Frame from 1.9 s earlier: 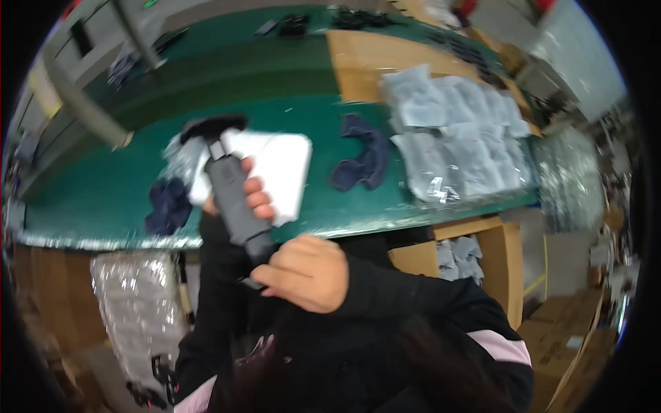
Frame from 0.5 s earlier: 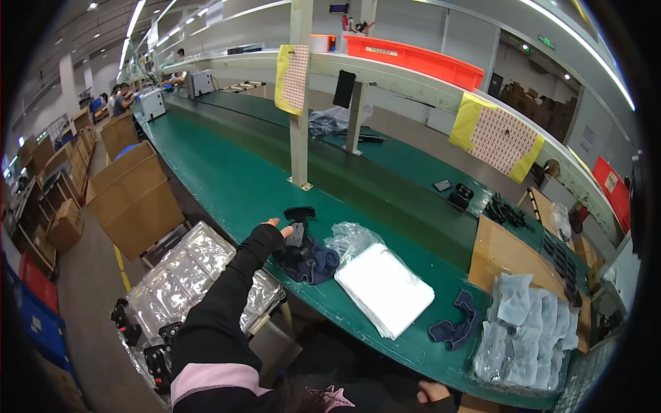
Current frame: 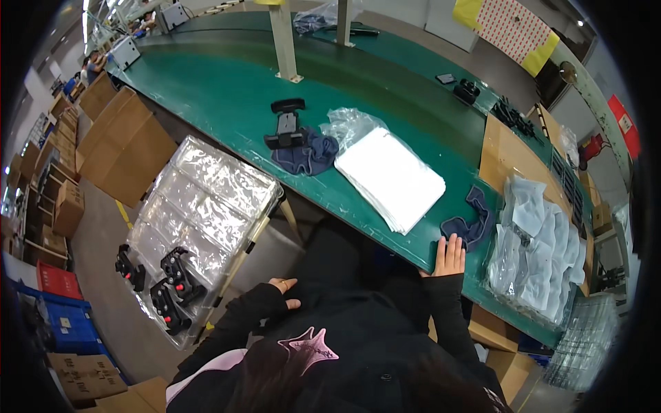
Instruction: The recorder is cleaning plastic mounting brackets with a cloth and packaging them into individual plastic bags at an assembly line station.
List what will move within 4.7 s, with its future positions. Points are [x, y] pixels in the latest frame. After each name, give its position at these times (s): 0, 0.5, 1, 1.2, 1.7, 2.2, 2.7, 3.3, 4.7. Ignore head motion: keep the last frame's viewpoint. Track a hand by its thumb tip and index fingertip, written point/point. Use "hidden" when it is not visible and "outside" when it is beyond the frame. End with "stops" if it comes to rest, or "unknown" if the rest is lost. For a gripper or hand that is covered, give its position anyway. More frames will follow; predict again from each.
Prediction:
left hand: [300, 305]/[295, 281] [345, 249]/[346, 221] [218, 55]/[222, 38] [191, 5]/outside outside outside outside outside [184, 1]/outside
right hand: [422, 266]/[445, 238] [421, 273]/[446, 250] [409, 128]/[401, 112] [386, 2]/outside outside outside outside outside outside

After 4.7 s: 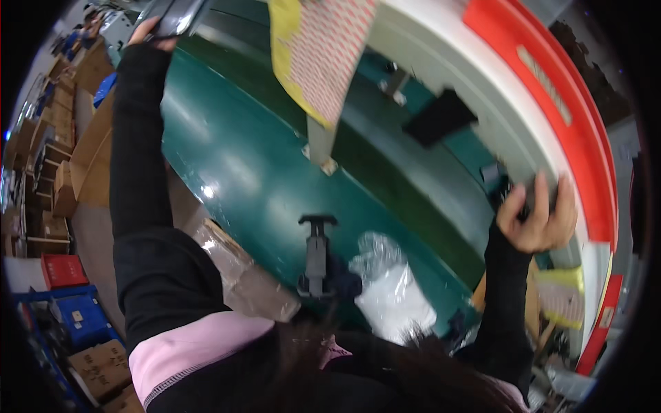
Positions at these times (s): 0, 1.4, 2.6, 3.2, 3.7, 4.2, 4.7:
black plastic mounting bracket: [317, 257] [317, 257] [317, 257] [317, 257] [317, 257] [317, 257] [304, 213]
sheet of black rubber pads: [180, 14] [456, 309] [456, 294] [461, 293] [458, 303] stops
single black rubber pad: hidden hidden hidden hidden hidden [421, 357] [441, 366]
left hand: [166, 27]/[166, 21] [294, 341]/[298, 334] [438, 302]/[446, 292] [443, 301]/[446, 296] [451, 320]/[452, 314] [395, 360]/[405, 337] [300, 241]/[303, 233]
right hand: [529, 186]/[545, 172] [422, 359]/[430, 357] [448, 306]/[460, 302] [449, 301]/[453, 299] [455, 339]/[457, 339] [424, 362]/[427, 364] [440, 371]/[454, 367]

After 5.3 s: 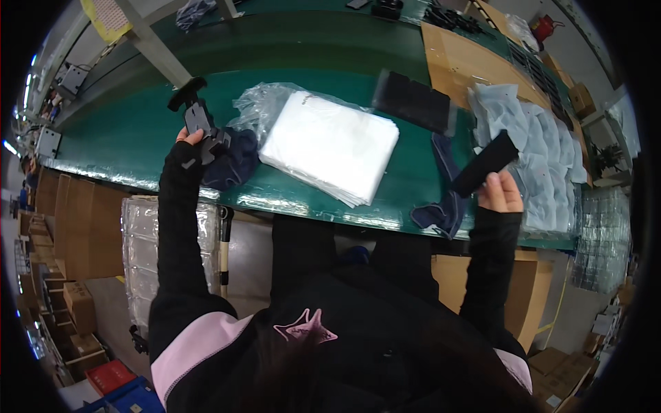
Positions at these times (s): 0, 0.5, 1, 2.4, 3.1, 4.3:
black plastic mounting bracket: [198, 122] [361, 170] [380, 175] [396, 184] [390, 183] [392, 201]
single black rubber pad: [485, 163] [445, 155] [454, 149] [403, 181] [395, 186] [394, 206]
left hand: [204, 131]/[208, 120] [365, 227]/[347, 141] [382, 235]/[360, 145] [373, 226]/[368, 154] [381, 215]/[371, 159] [376, 231]/[378, 172]
right hand: [491, 175]/[487, 171] [455, 160]/[456, 169] [469, 154]/[449, 139] [416, 184]/[422, 188] [406, 191]/[418, 192] [421, 173]/[412, 177]

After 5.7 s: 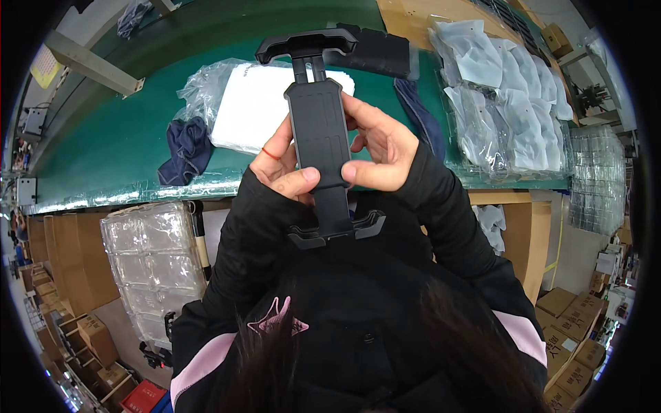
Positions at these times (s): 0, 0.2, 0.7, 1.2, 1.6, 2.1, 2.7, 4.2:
black plastic mounting bracket: [321, 137] [323, 136] [337, 144] [280, 152] [255, 143] [279, 154] [311, 168] [246, 148]
single black rubber pad: [320, 134] [323, 133] [337, 146] [279, 149] [255, 143] hidden hidden [245, 145]
dark blue cloth strip: [423, 122] [423, 122] [423, 122] [423, 122] [418, 133] [272, 302] [438, 129] [392, 135]
left hand: [318, 171]/[309, 108] [321, 174]/[309, 106] [328, 197]/[318, 120] [219, 134]/[294, 106] [211, 135]/[255, 107] [334, 206]/[320, 160] [332, 182]/[288, 129] [203, 119]/[261, 105]
right hand: [348, 170]/[334, 97] [345, 185]/[341, 95] [355, 115]/[346, 108] [385, 131]/[398, 96] [415, 147]/[427, 130] [334, 204]/[313, 193] [453, 112]/[445, 105] [322, 252]/[323, 173]

